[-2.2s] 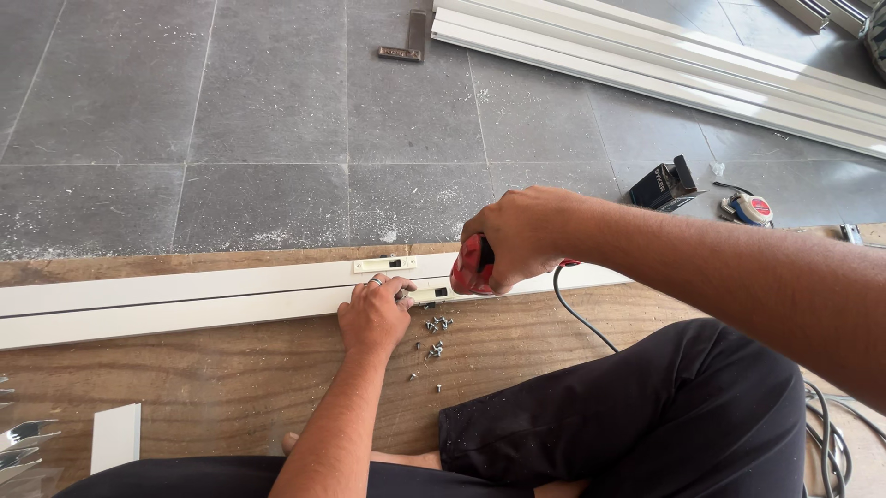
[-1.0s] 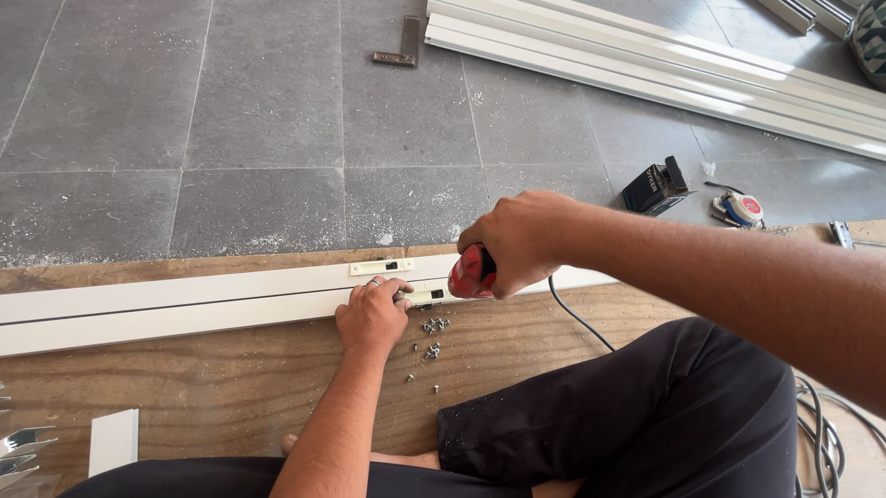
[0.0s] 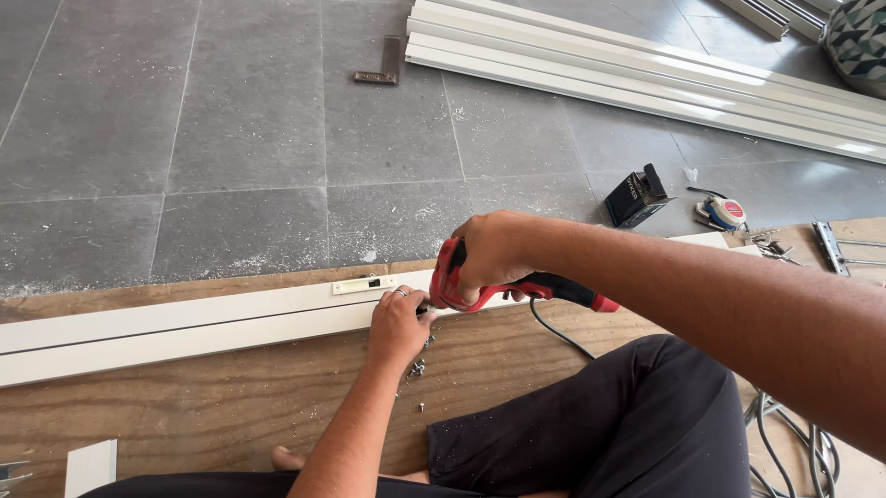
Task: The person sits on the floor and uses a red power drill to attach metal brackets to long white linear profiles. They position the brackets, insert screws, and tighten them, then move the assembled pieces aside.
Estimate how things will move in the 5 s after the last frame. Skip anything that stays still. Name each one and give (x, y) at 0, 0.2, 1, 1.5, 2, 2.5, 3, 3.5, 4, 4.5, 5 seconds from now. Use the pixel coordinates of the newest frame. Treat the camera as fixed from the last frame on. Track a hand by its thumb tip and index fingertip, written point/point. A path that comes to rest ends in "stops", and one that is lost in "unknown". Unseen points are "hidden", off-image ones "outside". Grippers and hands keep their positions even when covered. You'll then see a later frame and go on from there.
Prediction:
red power drill: (454, 277) (458, 277) (519, 315) (517, 319) (521, 321) (551, 347) (529, 348) (540, 347) (545, 329) (531, 294) (507, 290)
small silver screw: (394, 399) (394, 399) (394, 399) (394, 399) (395, 375) (395, 350) (395, 325) (412, 328) (419, 325) (431, 311) hidden
left hand: (434, 316)/(429, 304) (439, 316)/(429, 304) (388, 311)/(382, 304) (364, 373)/(354, 362) (402, 395)/(391, 388) (391, 333)/(396, 326) (386, 327)/(394, 323) (404, 335)/(411, 327) (408, 337)/(407, 318) (428, 320)/(431, 307) (428, 319)/(433, 311)
right hand: (476, 302)/(462, 270) (478, 299)/(469, 273) (535, 348)/(515, 308) (541, 349)/(514, 311) (537, 343)/(528, 316) (576, 368)/(553, 340) (550, 369)/(533, 346) (566, 371)/(538, 331) (570, 351)/(547, 312) (547, 312)/(535, 283) (524, 307)/(523, 274)

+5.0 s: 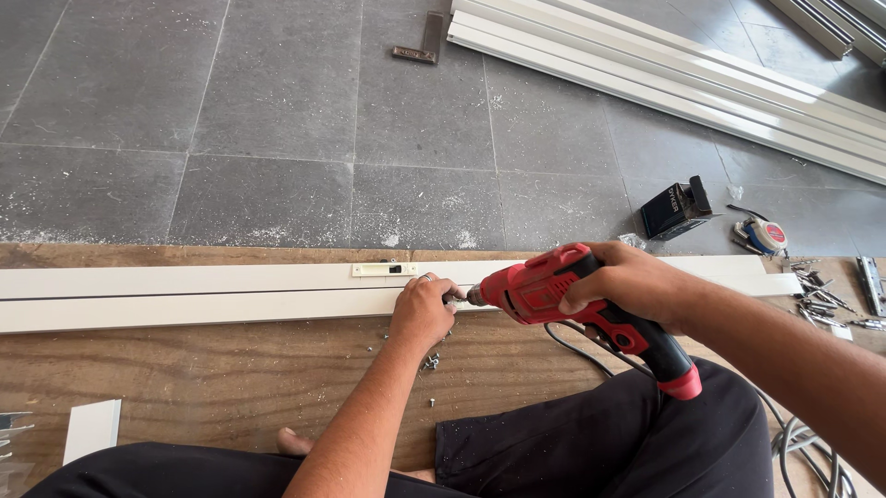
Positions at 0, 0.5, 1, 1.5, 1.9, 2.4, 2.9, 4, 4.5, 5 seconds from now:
red power drill: (545, 288) (488, 274) (479, 278) (481, 279) (478, 282) (478, 279) (537, 282) (502, 349) (496, 350) (505, 352)
left hand: (452, 307)/(459, 299) (453, 306)/(451, 296) (451, 305)/(448, 296) (433, 289)/(433, 277) (399, 301)/(395, 297) (400, 305)/(397, 300) (397, 310)/(385, 308) (351, 310)/(357, 312) (353, 302)/(360, 304) (362, 305)/(369, 300)
right hand: (565, 309)/(562, 273) (516, 300)/(505, 270) (517, 309)/(494, 269) (520, 309)/(494, 264) (523, 310)/(495, 273) (525, 302)/(498, 276) (555, 310)/(543, 269) (526, 362)/(504, 345) (523, 369)/(500, 345) (537, 368)/(506, 357)

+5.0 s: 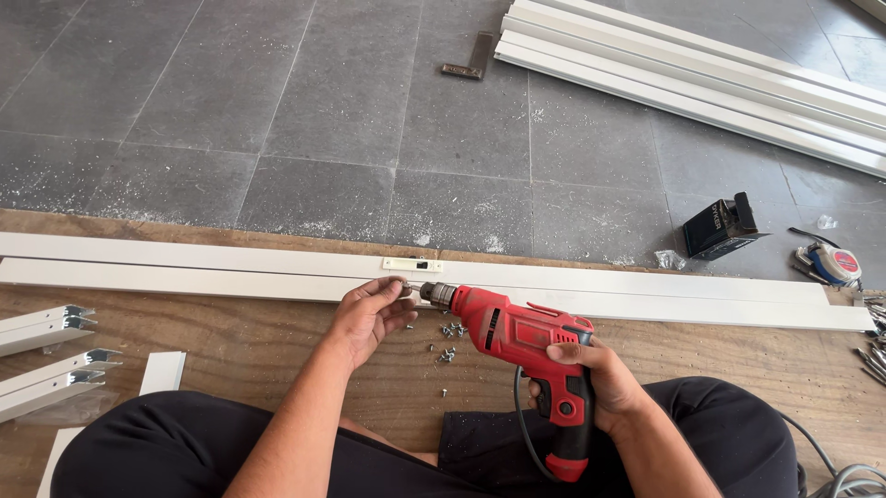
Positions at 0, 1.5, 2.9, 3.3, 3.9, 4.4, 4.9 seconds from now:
red power drill: (523, 333) (501, 259) (433, 257) stops
left hand: (399, 286)/(406, 283) (433, 281)/(420, 270) (432, 286)/(422, 269) (428, 278)/(419, 264) (428, 287)/(416, 266) stops
right hand: (550, 348)/(525, 340) (511, 279)/(509, 252) (464, 281)/(441, 247) (468, 281)/(444, 248) (475, 283)/(441, 249) stops

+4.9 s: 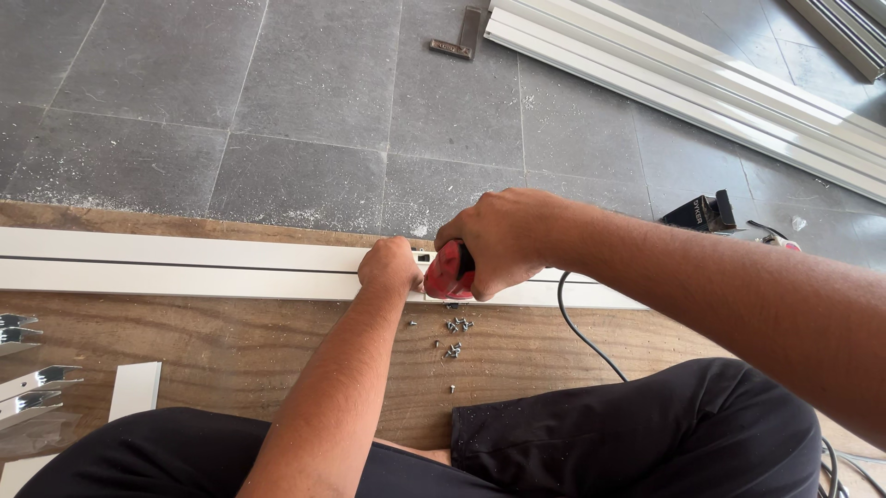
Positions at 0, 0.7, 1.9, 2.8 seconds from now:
red power drill: (450, 271) (450, 276) (474, 263) (562, 329)
left hand: (419, 290)/(401, 266) (419, 288)/(401, 264) (433, 297)/(424, 287) (430, 286)/(408, 283)
right hand: (498, 293)/(448, 258) (498, 295)/(446, 260) (484, 283)/(480, 259) (587, 333)/(560, 330)

